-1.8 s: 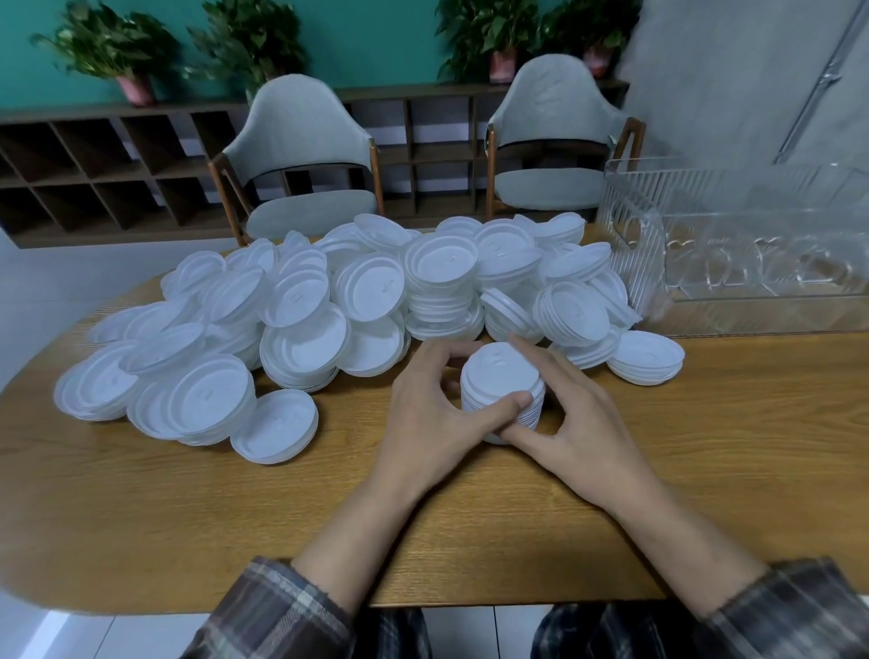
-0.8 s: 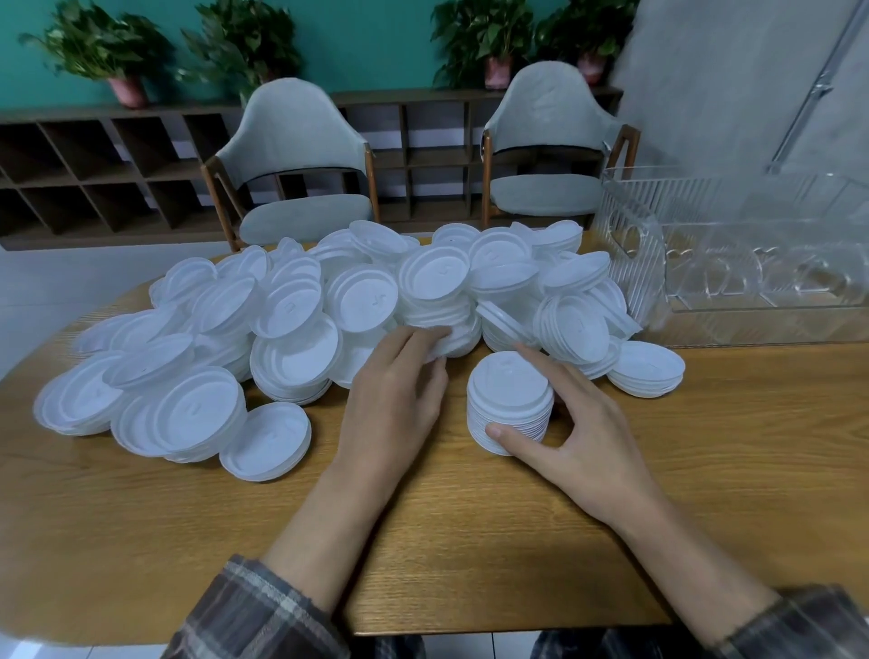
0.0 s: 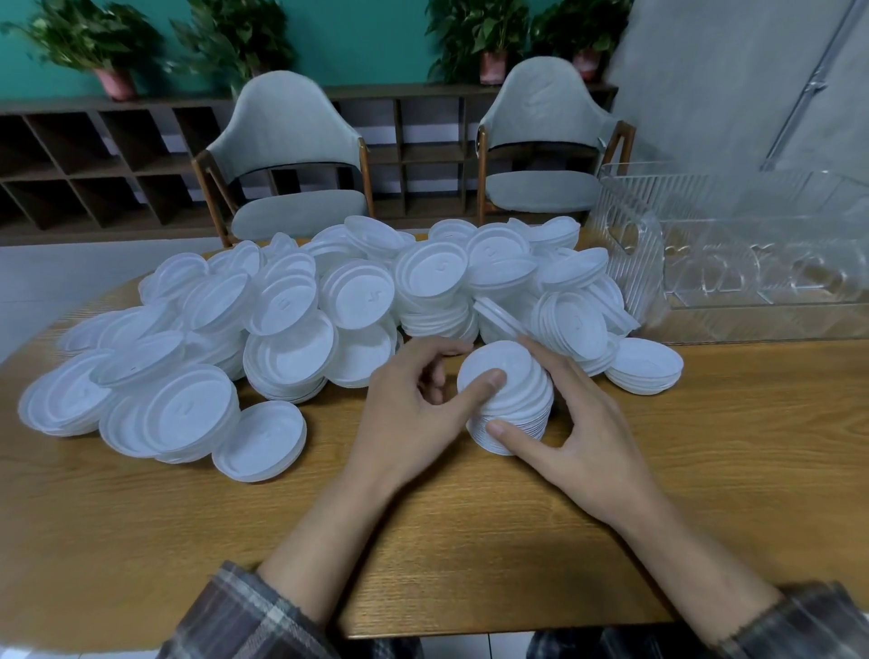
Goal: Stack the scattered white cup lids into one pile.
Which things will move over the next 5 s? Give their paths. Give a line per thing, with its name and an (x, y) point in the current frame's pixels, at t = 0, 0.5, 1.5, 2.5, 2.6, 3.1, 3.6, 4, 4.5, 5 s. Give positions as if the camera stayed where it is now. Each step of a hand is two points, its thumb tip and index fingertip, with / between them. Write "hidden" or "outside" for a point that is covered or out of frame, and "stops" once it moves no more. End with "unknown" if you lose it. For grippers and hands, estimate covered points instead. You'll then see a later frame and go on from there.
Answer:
white cup lid: (494, 374) (500, 379) (499, 375) (513, 378) (513, 378) (513, 378) (513, 378) (513, 378) hidden hidden
white cup lid: hidden hidden hidden hidden hidden (441, 326) (442, 325) (489, 357) (508, 378) (508, 379)
left hand: (496, 374)/(479, 351) (500, 384)/(494, 342) (518, 401)/(494, 346) (442, 314)/(449, 266) (440, 309)/(442, 265) (441, 352)/(450, 334) (412, 328)/(415, 318) (479, 393)/(470, 313) (513, 414)/(486, 365) (510, 404)/(494, 362)

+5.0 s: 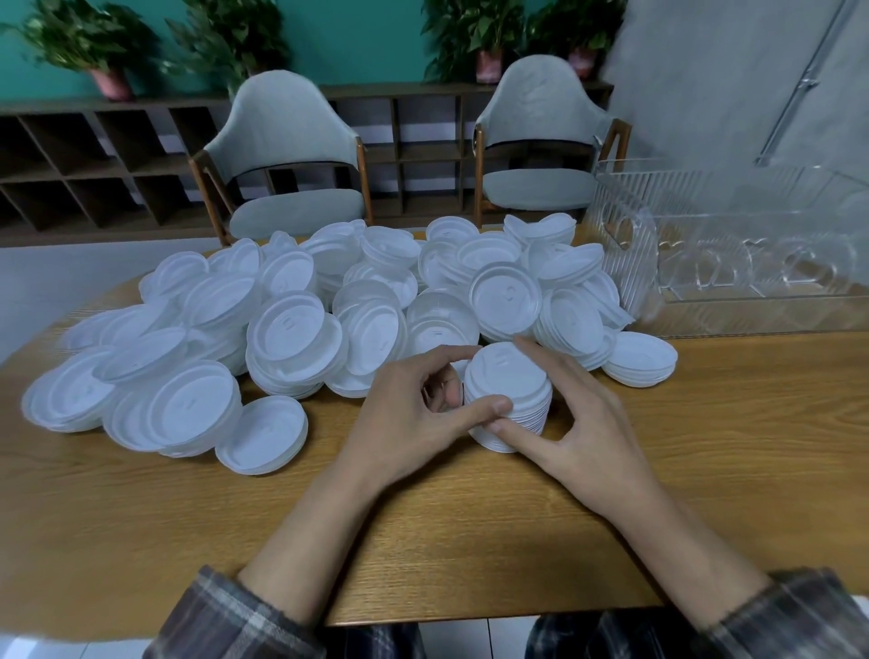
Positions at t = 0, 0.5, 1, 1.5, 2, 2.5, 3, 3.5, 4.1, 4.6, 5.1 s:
white cup lid: hidden (430, 418) (432, 388) (487, 353) (521, 368) (523, 374) (525, 382) (507, 412) (507, 412) hidden hidden
white cup lid: hidden hidden hidden hidden (358, 424) (358, 424) (358, 424) (353, 419) (416, 382) (486, 393) (500, 402)
left hand: (507, 397)/(492, 355) (474, 430)/(465, 373) (427, 390)/(429, 358) (442, 341)/(447, 313) (462, 341)/(489, 335) (542, 404)/(509, 332) (531, 412)/(502, 351) (388, 463)/(392, 421) (390, 388)/(406, 365) (461, 336)/(468, 349) (524, 422)/(493, 347)
right hand: (491, 427)/(511, 341) (499, 421)/(524, 342) (500, 424)/(523, 348) (498, 426)/(529, 333) (497, 427)/(527, 335) (507, 435)/(530, 331) (504, 439)/(519, 347) (483, 460)/(508, 368) (485, 467)/(503, 374) (483, 460)/(513, 352) (483, 462)/(510, 354)

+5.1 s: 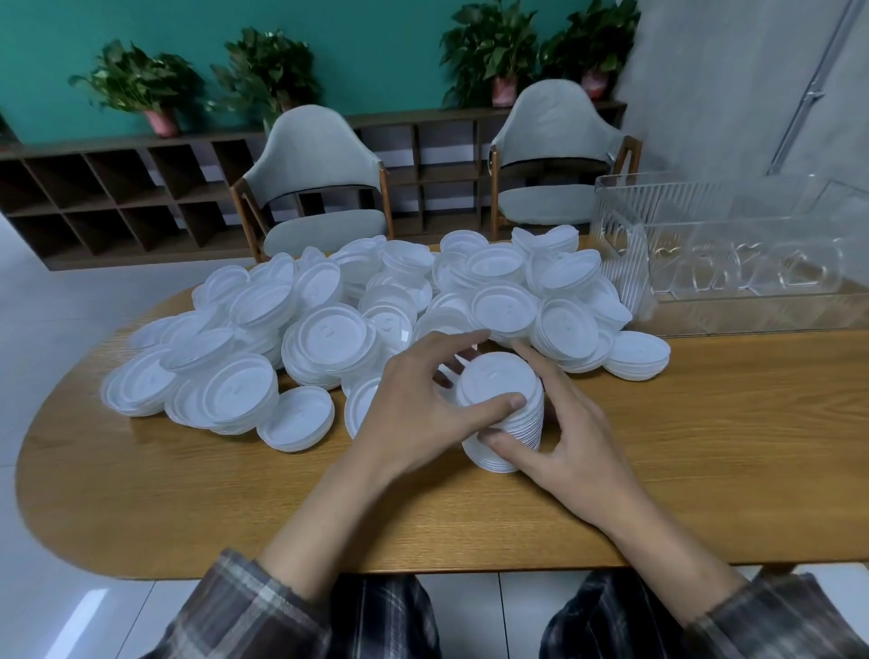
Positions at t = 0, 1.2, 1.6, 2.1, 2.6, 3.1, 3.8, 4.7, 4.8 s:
white cup lid: (497, 382) (521, 378) (521, 378) (521, 378) hidden hidden hidden hidden hidden
white cup lid: hidden (450, 381) (452, 384) (491, 350) (512, 367) (515, 372) (522, 373) stops
white cup lid: hidden hidden hidden hidden hidden hidden (449, 398) (477, 347) (486, 349)
left hand: (519, 399)/(492, 337) (466, 390)/(435, 357) (471, 391)/(448, 371) (487, 373)/(481, 322) (539, 391)/(508, 324) (533, 396)/(513, 319) (469, 424)/(463, 387) (450, 352)/(453, 308) (468, 355)/(461, 320)
right hand: (484, 435)/(508, 344) (496, 428)/(521, 354) (495, 427)/(521, 353) (493, 424)/(525, 341) (498, 428)/(525, 345) (498, 429)/(522, 344) (496, 424)/(523, 348) (496, 414)/(527, 336) (496, 415)/(527, 334)

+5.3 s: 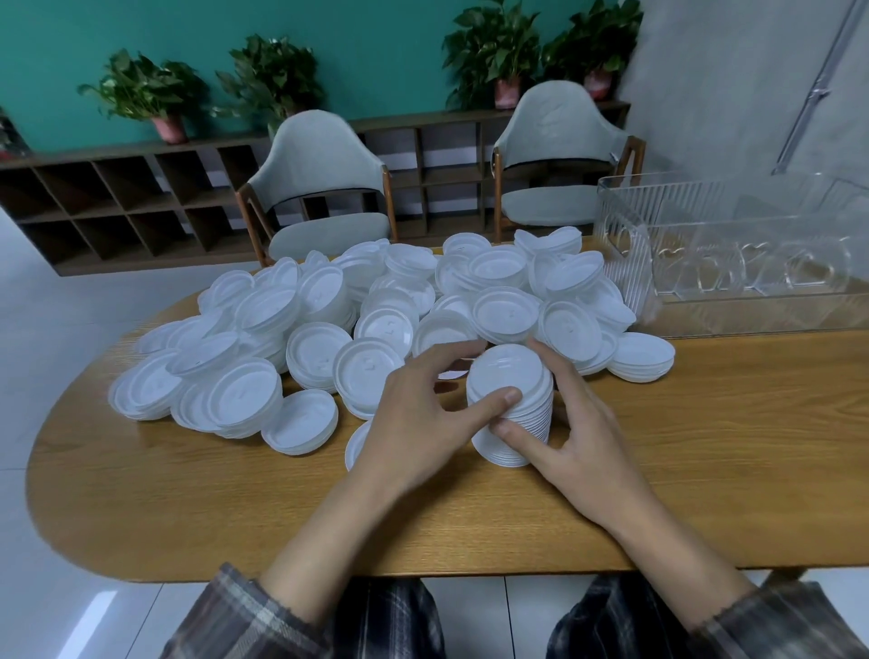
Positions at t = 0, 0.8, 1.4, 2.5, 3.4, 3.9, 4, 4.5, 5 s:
white cup lid: (360, 446) (360, 446) (401, 436) (499, 370) (500, 378) stops
white cup lid: (368, 372) (368, 372) (368, 372) (368, 372) (370, 366) (370, 370) (376, 370) (399, 360) (446, 333)
left hand: (514, 392)/(488, 345) (464, 423)/(450, 374) (422, 461)/(416, 444) (466, 363)/(483, 344) (394, 406)/(399, 385) (380, 416)/(393, 387) (377, 420)/(397, 389) (402, 405)/(422, 374) (415, 345)/(416, 314)
right hand: (496, 425)/(521, 342) (486, 441)/(513, 355) (486, 441)/(506, 350) (490, 428)/(515, 342) (484, 447)/(508, 362) (483, 446)/(508, 362) (484, 445)/(509, 361) (483, 444)/(510, 361) (488, 427)/(511, 357)

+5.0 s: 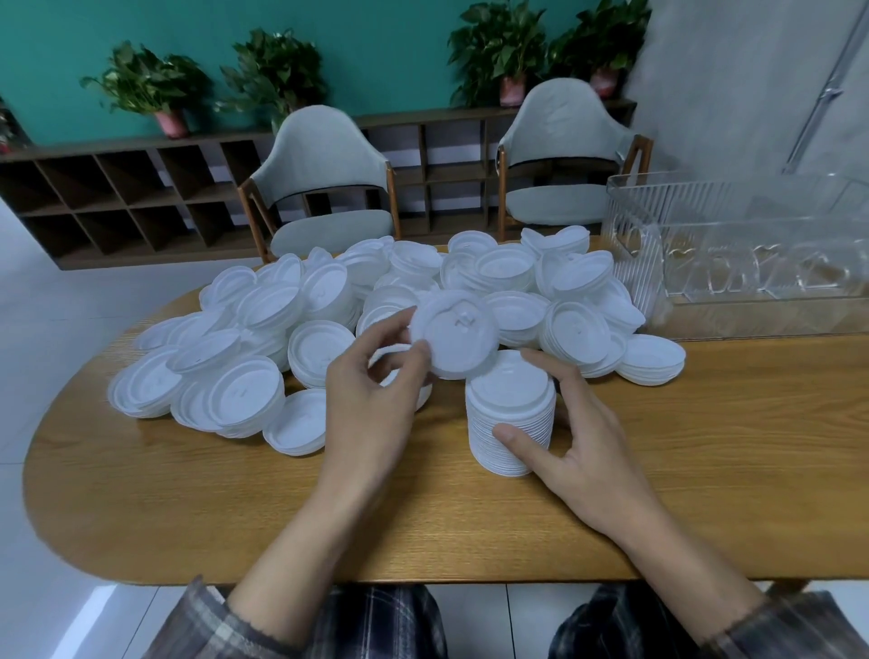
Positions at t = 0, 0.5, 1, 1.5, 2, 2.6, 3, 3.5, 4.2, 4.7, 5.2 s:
white cup lid: (454, 333) (507, 376) (508, 378) (510, 380) (510, 380) hidden hidden hidden hidden hidden hidden
white cup lid: hidden (388, 370) (388, 370) (397, 371) (411, 375) (476, 350) (490, 365) (502, 359) (502, 359) (502, 359) hidden
white cup lid: hidden hidden hidden hidden hidden hidden hidden (402, 381) (408, 381) (420, 351) (490, 342)
left hand: (422, 345)/(423, 313) (490, 383)/(483, 358) (528, 403)/(481, 374) (427, 398)/(419, 378) (422, 397)/(418, 372) (452, 350)/(448, 324) (475, 369)/(465, 348) (429, 393)/(420, 372) (421, 414)/(415, 395) (416, 369)/(408, 355) (458, 335)/(460, 312)
right hand: (496, 430)/(520, 358) (500, 429)/(522, 344) (500, 429)/(523, 341) (496, 438)/(518, 357) (496, 437)/(519, 355) (480, 419)/(515, 320) (481, 418)/(498, 337) (489, 415)/(509, 338) (489, 414)/(514, 335) (493, 408)/(515, 339) (494, 404)/(525, 317)

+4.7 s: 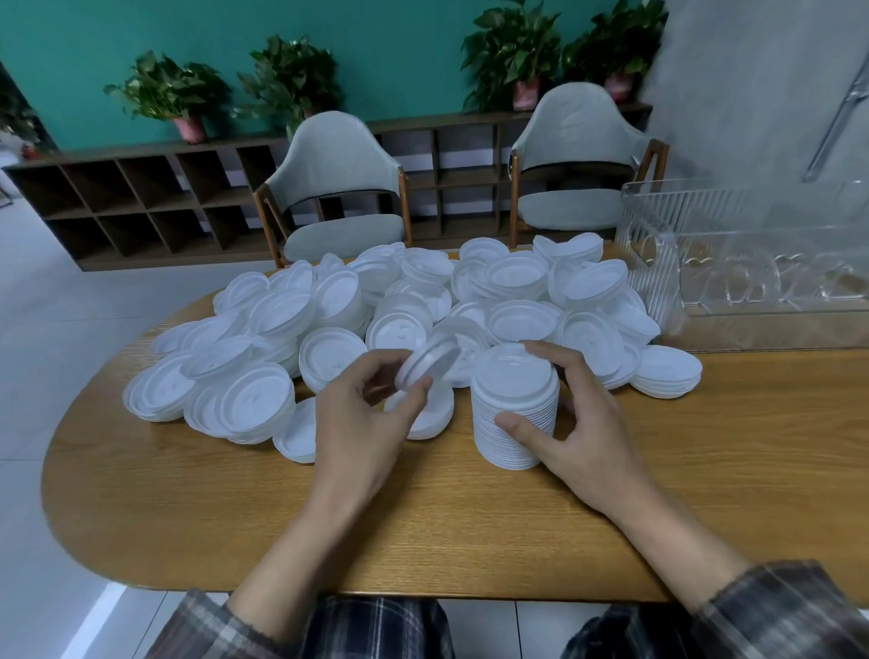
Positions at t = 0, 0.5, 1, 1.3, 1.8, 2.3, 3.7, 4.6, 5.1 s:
white cup lid: (429, 361) (500, 354) (517, 365) (515, 370) (517, 369) (517, 369) hidden hidden hidden
white cup lid: (426, 412) (426, 412) (428, 410) (429, 409) (430, 407) (432, 382) (513, 359) (520, 365) (520, 365)
left hand: (425, 380)/(417, 364) (468, 346)/(470, 323) (482, 352)/(494, 336) (482, 361)/(493, 344) (457, 427)/(450, 397) (442, 412)/(449, 379) (511, 382)/(494, 321) (457, 387)/(454, 370) (448, 416)/(456, 382)
right hand: (502, 421)/(525, 350) (504, 416)/(536, 328) (502, 420)/(525, 344) (500, 430)/(520, 352) (501, 435)/(526, 351) (501, 434)/(528, 352) (505, 410)/(537, 330) (505, 420)/(533, 345) (508, 424)/(534, 345)

